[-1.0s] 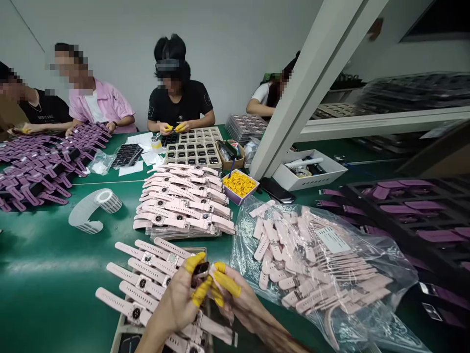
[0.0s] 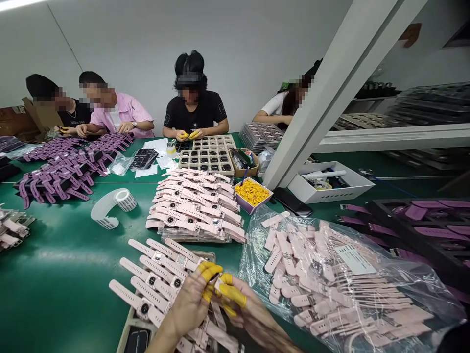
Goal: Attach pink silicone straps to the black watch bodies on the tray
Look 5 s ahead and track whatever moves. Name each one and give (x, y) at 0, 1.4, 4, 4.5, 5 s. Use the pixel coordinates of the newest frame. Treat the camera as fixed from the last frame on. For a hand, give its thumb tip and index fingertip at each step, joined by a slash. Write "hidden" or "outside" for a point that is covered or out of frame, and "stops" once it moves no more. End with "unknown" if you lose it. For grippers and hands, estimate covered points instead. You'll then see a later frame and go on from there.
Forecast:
smartwatch body: (212, 282) outside hidden hidden hidden
smartwatch body: hidden outside (215, 282) (208, 283) (174, 256)
pair of pink silicone straps: (219, 299) outside hidden hidden hidden
pair of pink silicone straps: hidden hidden (226, 285) (234, 299) (209, 290)
left hand: (211, 287)/(221, 269) (141, 340)/(148, 351) (216, 291)/(223, 267) (221, 293)/(218, 274) (185, 253)/(183, 246)
right hand: (219, 284)/(220, 293) outside (222, 283)/(223, 289) unknown

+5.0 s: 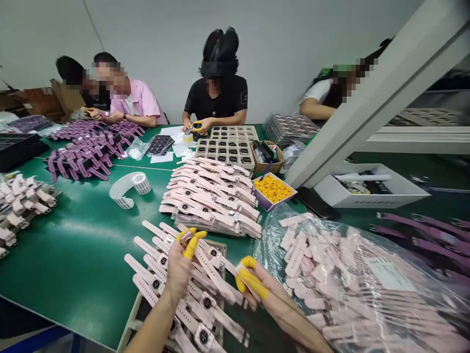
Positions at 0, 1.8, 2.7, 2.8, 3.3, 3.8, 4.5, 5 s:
smartwatch body: (188, 238) (174, 294) (146, 303) stops
smartwatch body: outside outside outside outside (209, 315) (220, 267) (220, 261) (200, 249)
pair of pink silicone straps: (219, 275) (186, 304) (160, 322) (160, 322) (160, 322) hidden hidden hidden
pair of pink silicone straps: hidden hidden hidden hidden (292, 239) (230, 279) (233, 273) (220, 272)
left hand: (199, 237)/(196, 230) (156, 299)/(178, 295) unknown

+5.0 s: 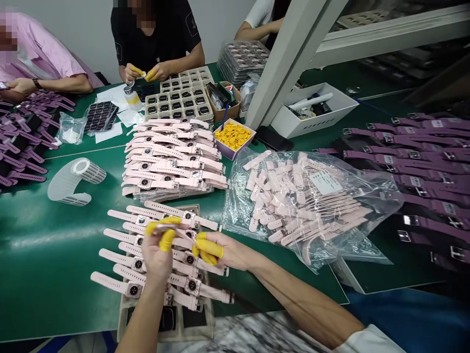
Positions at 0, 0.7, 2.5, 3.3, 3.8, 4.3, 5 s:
smartwatch body: (164, 227) (194, 231) (193, 319) stops
smartwatch body: (168, 320) (168, 320) hidden hidden (163, 243) (198, 227) (198, 226)
pair of pink silicone straps: (189, 240) (203, 239) (214, 329) stops
pair of pink silicone straps: hidden hidden hidden hidden (226, 257) (205, 239) (212, 236)
left hand: (172, 227)/(168, 224) (193, 236)/(202, 218) unknown
right hand: (198, 248)/(200, 255) (200, 236)/(204, 241) (234, 278)/(226, 261) (261, 183)/(260, 187) (236, 292)/(219, 261) (200, 241)/(202, 249) (203, 226)/(207, 238)

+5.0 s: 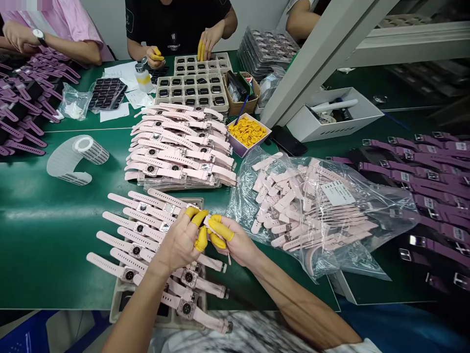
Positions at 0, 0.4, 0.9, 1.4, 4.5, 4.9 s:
smartwatch body: (203, 220) (202, 220) (169, 209) (203, 222) (155, 307) (155, 307)
pair of pink silicone straps: (216, 231) (214, 232) (197, 231) (209, 235) (175, 319) (175, 319)
left hand: (202, 228)/(213, 210) (200, 229)/(212, 214) (177, 211)/(174, 208) (201, 229)/(214, 211) unknown
right hand: (209, 220)/(210, 232) (207, 222)/(208, 233) (205, 231)/(203, 244) (205, 229)/(206, 236) (272, 191)/(277, 184) (283, 180)/(283, 172)

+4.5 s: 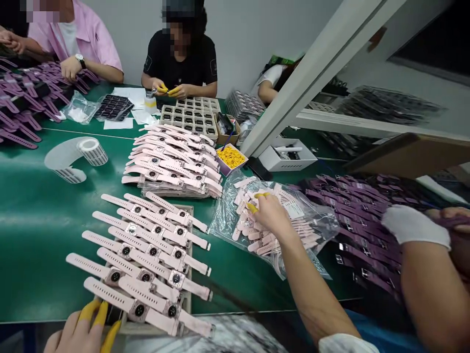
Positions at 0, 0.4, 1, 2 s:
smartwatch body: hidden hidden (133, 249) (191, 222)
pair of pink silicone straps: hidden hidden (234, 212) (197, 230)
right hand: (250, 203)/(254, 199) (258, 196)/(258, 191) (231, 206)/(225, 203) (194, 231)/(192, 237)

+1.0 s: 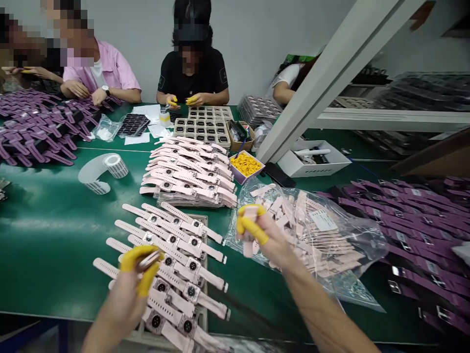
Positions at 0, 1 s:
smartwatch body: (149, 260) (203, 237)
pair of pink silicone straps: (250, 226) (211, 243)
left hand: (150, 265)/(152, 248) (198, 242)/(211, 226)
right hand: (246, 219)/(240, 216) (208, 243)/(206, 250)

